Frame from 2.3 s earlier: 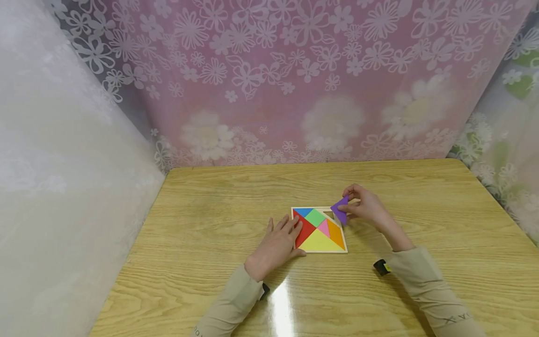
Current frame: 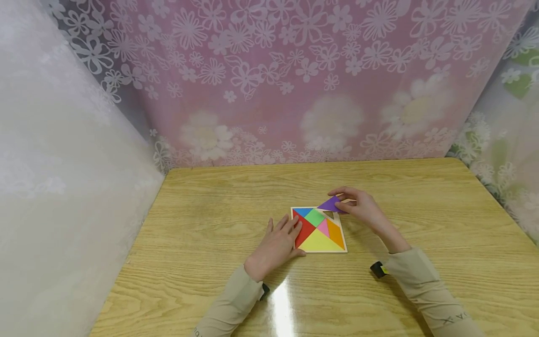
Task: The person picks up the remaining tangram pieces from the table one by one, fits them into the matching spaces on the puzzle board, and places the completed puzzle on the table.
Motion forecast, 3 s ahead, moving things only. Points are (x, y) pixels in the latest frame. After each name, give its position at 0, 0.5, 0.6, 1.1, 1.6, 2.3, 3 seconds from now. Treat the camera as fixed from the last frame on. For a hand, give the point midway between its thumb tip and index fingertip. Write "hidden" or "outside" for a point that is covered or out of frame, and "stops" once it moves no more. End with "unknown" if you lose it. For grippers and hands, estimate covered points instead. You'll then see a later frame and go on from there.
right hand: (338, 200) (337, 203) (337, 203) (337, 206) (336, 208) stops

